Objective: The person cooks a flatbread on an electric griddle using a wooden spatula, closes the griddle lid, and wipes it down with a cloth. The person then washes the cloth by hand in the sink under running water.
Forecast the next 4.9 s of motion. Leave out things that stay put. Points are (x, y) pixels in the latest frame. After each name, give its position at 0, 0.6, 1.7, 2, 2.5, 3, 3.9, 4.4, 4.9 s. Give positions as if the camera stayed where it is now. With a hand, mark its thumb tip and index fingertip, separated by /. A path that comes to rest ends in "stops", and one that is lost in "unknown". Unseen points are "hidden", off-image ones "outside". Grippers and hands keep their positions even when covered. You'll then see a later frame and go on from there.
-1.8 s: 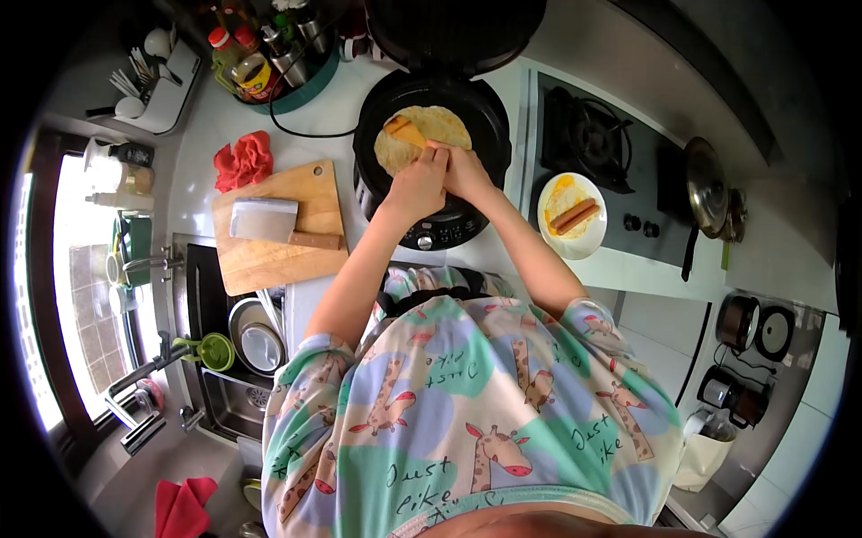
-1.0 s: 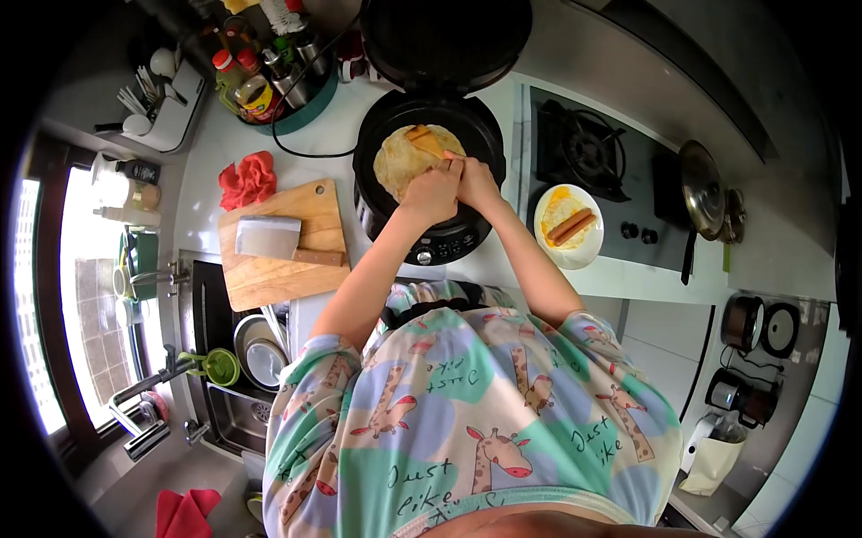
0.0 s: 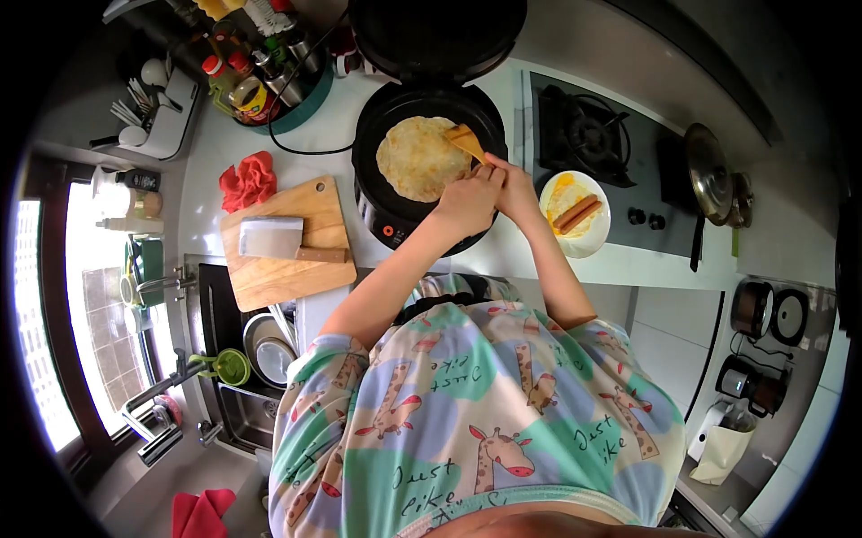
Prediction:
wooden spatula: (481, 156) (498, 192) (427, 196) (424, 186) (428, 165) (446, 151) (481, 175) (474, 188) (448, 189)
left hand: (489, 206)/(496, 176) (505, 247)/(516, 215) (453, 249)/(449, 214) (447, 238)/(443, 202) (447, 217)/(445, 176) (464, 200)/(463, 164) (493, 229)/(501, 196) (489, 244)/(498, 215) (465, 234)/(469, 206)
right hand: (482, 180)/(486, 159) (508, 219)/(505, 195) (445, 220)/(433, 199) (435, 206)/(429, 186) (438, 185)/(433, 163) (451, 173)/(452, 150) (491, 197)/(489, 173) (486, 219)/(485, 194) (466, 212)/(457, 190)

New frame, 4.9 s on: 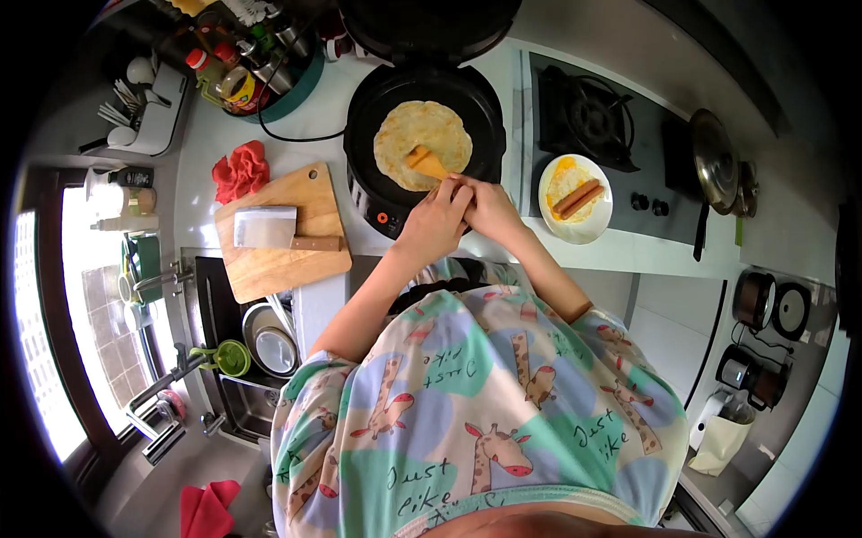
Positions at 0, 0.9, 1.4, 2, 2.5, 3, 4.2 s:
wooden spatula: (443, 175) (414, 147) (435, 122) (464, 150) (475, 168) (445, 182) (433, 130)
round flatbread: (423, 145) (413, 137) (418, 125) (425, 131) stops
left hand: (462, 221)/(465, 193) (432, 190)/(432, 156) (449, 166)/(454, 133) (483, 203)/(485, 170) (490, 223)/(496, 189) (462, 234)/(467, 203) (449, 174)/(454, 137)
right hand: (462, 198)/(453, 176) (426, 164)/(421, 144) (440, 139)/(444, 121) (471, 175)/(473, 152) (485, 192)/(484, 168) (459, 205)/(456, 182) (439, 148)/(442, 131)

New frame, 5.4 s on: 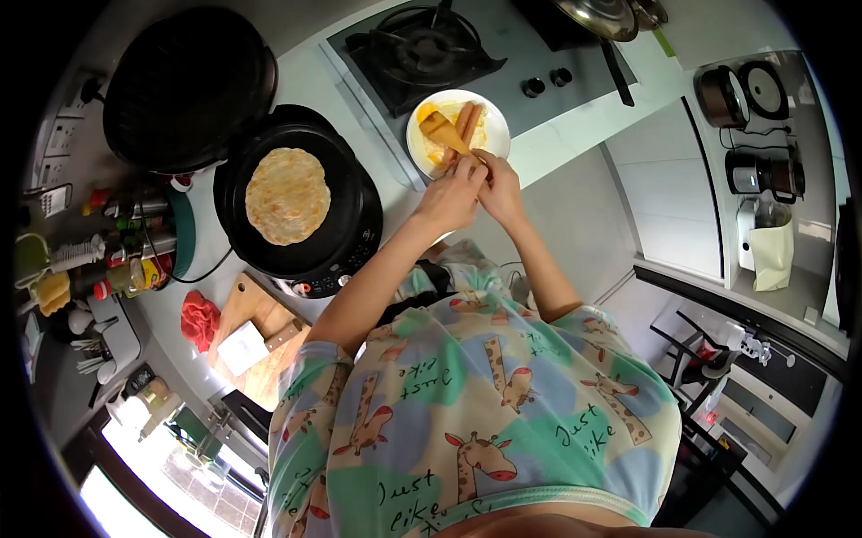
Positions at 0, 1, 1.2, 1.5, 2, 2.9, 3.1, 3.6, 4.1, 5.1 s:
electric griddle lid: (190, 90) (181, 91) (195, 83) (206, 79) (204, 126) (283, 183) stops
left hand: (469, 199)/(480, 173) (94, 84)/(97, 77) (106, 72)/(113, 65) (118, 65)/(123, 61) (114, 144)/(113, 132) (305, 285)/(294, 271) (292, 287)/(277, 274) (301, 278)/(287, 270) (298, 277)/(289, 268) (309, 266)/(300, 246)
right hand: (476, 173)/(477, 151) (126, 36)/(128, 32) (128, 30)/(132, 29) (140, 31)/(146, 26) (132, 114)/(128, 106) (332, 267)/(313, 255) (341, 248)/(321, 242) (339, 245)/(324, 233) (340, 236)/(330, 228) (321, 265)/(309, 254)

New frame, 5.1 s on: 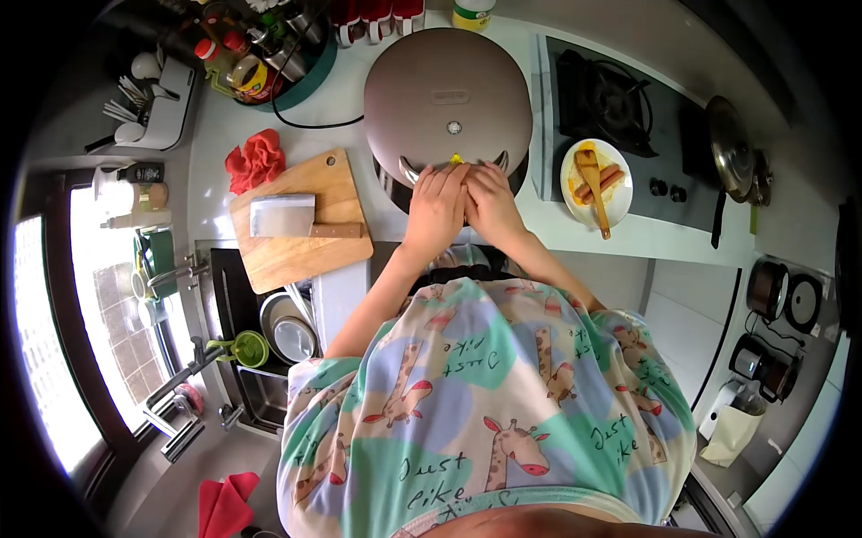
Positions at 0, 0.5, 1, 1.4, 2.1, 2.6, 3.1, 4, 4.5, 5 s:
coral red cleaning cloth: (255, 160) (255, 160) (247, 161) (254, 159) (359, 100) (437, 98) (461, 35) (373, 56) (378, 124) (389, 56)
left hand: (461, 186)/(465, 165) (432, 187)/(433, 162) (270, 150)/(249, 138) (264, 154)/(263, 141) (364, 123)/(352, 95) (443, 125)/(448, 113) (464, 46)/(469, 42) (375, 71)/(378, 64) (380, 144)/(383, 131) (392, 72)/(396, 59)
right hand: (463, 193)/(461, 177) (435, 187)/(427, 172) (337, 192)/(329, 185) (294, 175)/(285, 155) (378, 108)/(373, 74) (466, 122)/(453, 100) (481, 50)/(475, 39) (390, 68)/(377, 61) (392, 130)/(378, 129) (401, 62)/(388, 53)

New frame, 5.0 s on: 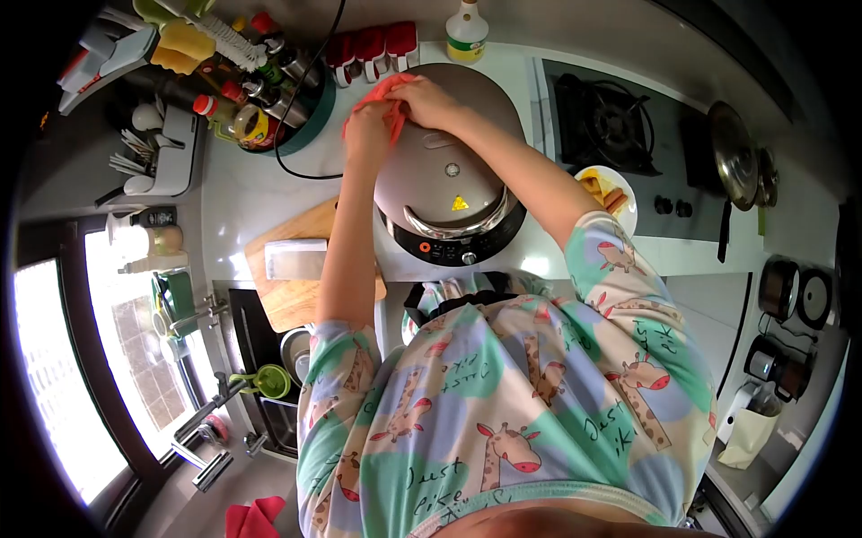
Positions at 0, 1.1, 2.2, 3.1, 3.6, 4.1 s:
coral red cleaning cloth: (385, 104) (460, 178) (461, 165) (443, 169) (421, 166) (405, 161)
left hand: (391, 119)/(393, 104) (460, 210)/(464, 198) (487, 203)/(486, 172) (444, 201)/(448, 171) (418, 197)/(418, 171) (408, 181)/(403, 158)
right hand: (399, 107)/(384, 98) (486, 197)/(476, 190) (501, 174)/(491, 163) (474, 193)/(464, 169) (443, 194)/(431, 171) (420, 189)/(411, 167)

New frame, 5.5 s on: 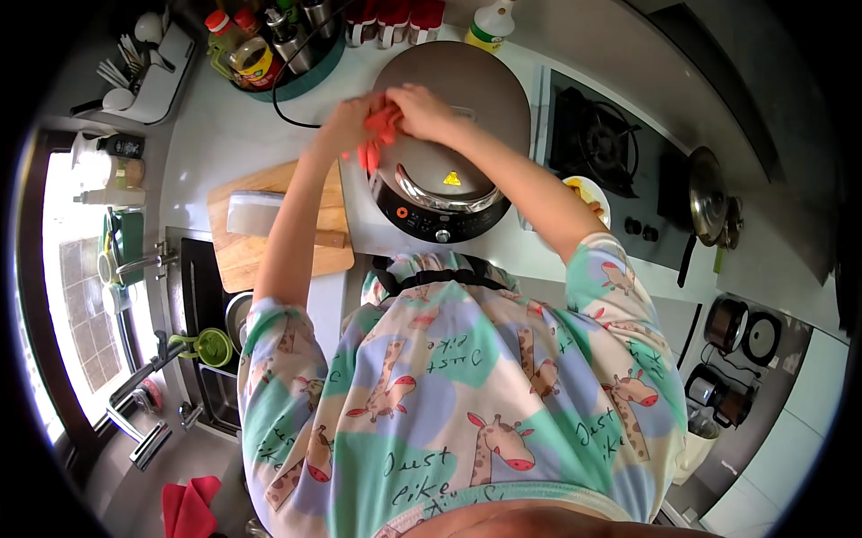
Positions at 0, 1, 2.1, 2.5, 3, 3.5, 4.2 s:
coral red cleaning cloth: (377, 129) (438, 85) (479, 99) (482, 64) (407, 59) (350, 131) (251, 396)
left hand: (381, 130)/(384, 108) (431, 108)/(442, 88) (473, 121)/(479, 112) (479, 80)/(487, 72) (403, 74)/(408, 68) (339, 134)/(332, 114) (261, 403)/(242, 401)
right hand: (395, 121)/(390, 105) (460, 102)/(451, 93) (508, 122)/(499, 111) (507, 79)/(496, 69) (415, 67)/(412, 67) (357, 121)/(344, 112) (249, 388)/(230, 377)

